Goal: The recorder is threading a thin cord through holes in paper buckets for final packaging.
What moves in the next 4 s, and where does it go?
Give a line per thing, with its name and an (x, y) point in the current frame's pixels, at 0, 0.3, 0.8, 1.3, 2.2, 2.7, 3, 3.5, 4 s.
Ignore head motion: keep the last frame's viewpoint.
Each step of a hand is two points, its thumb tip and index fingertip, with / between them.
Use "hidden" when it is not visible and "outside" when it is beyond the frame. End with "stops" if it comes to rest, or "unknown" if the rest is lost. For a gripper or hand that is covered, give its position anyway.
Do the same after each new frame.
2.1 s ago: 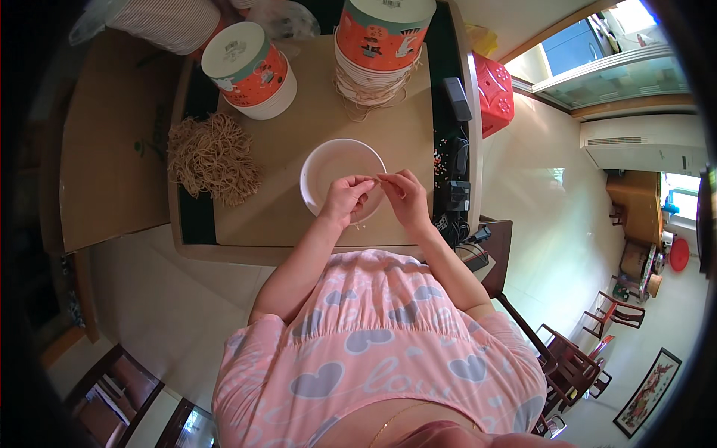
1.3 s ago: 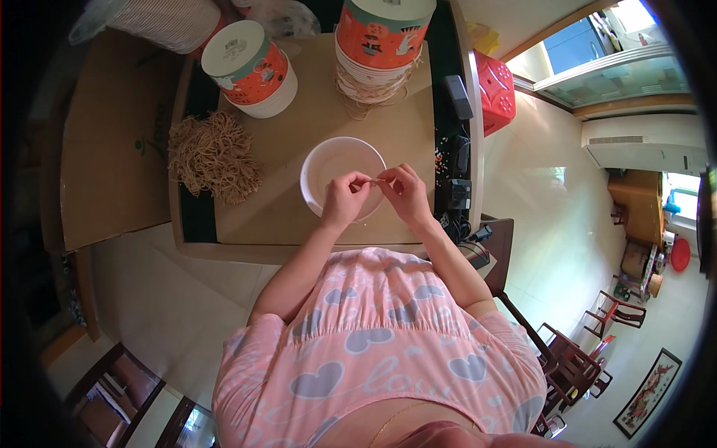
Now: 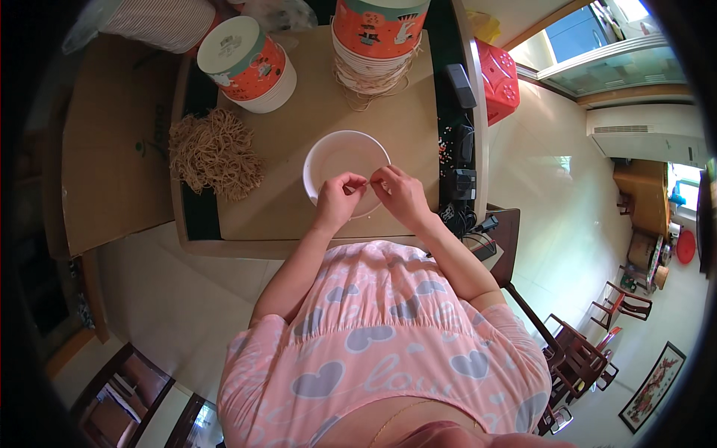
thin tan cord: (369, 183) (368, 182) (368, 182) (367, 181) (367, 182) (370, 182) (369, 183) (378, 195) (392, 192)
left hand: (364, 185)/(364, 182) (362, 184)/(361, 182) (361, 183)/(361, 183) (360, 181)/(358, 180) (361, 182)/(359, 184) (367, 185)/(366, 181) (364, 187)/(361, 185) (371, 201)/(369, 202) (391, 197)/(392, 200)
right hand: (376, 185)/(377, 181) (376, 185)/(377, 181) (377, 186)/(376, 182) (377, 185)/(377, 181) (377, 186)/(378, 182) (377, 185)/(378, 183) (376, 186)/(377, 183) (386, 192)/(388, 188) (382, 196)/(390, 173)

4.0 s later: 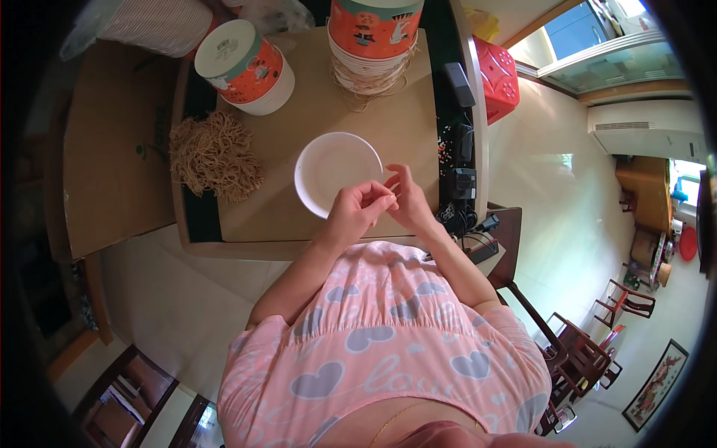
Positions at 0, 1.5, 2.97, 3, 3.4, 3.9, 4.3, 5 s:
paper bucket with white interior: (338, 176) (351, 171) (350, 175) (350, 175) (350, 176) (350, 176) (353, 183) (353, 184)
thin tan cord: (391, 193) (349, 222) (377, 215) (377, 216) (376, 212) (366, 206) (373, 191) (369, 192)
left hand: (389, 197)/(390, 201) (322, 212)/(324, 212) (368, 212)/(366, 212) (368, 210)/(367, 209) (367, 208)/(370, 203) (369, 202)/(369, 203) (371, 187)/(372, 192) (338, 208)/(341, 204)
right hand: (381, 196)/(389, 173) (411, 193)/(405, 187) (382, 218)/(382, 219) (384, 216)/(385, 217) (381, 213)/(380, 215) (380, 219)/(381, 215) (378, 192)/(381, 187) (379, 196)/(382, 193)

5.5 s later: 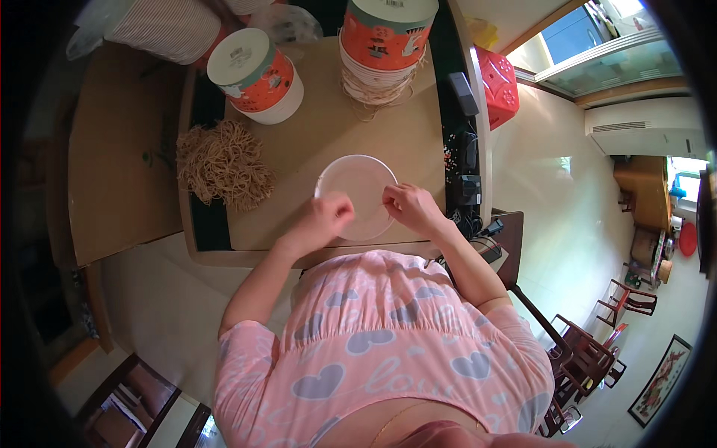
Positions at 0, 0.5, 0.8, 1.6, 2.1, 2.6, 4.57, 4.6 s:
left hand: (345, 220)/(343, 217) (387, 218)/(383, 205) (377, 207)/(373, 206) (382, 203)/(383, 205) (377, 217)/(377, 213) (383, 210)/(380, 214) (374, 203)/(378, 200) (373, 203)/(376, 200)

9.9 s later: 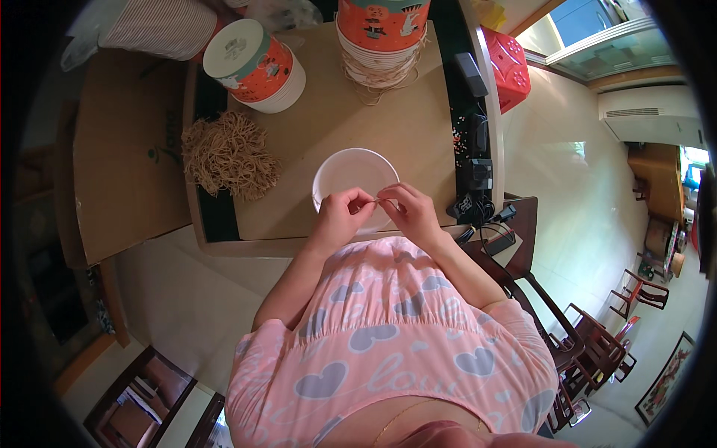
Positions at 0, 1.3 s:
paper bucket with white interior: (356, 190) (367, 205)
thin tan cord: (376, 202) (358, 189)
left hand: (371, 205)/(371, 205) (324, 190)/(323, 179)
right hand: (383, 205)/(382, 198) (402, 178)/(401, 166)

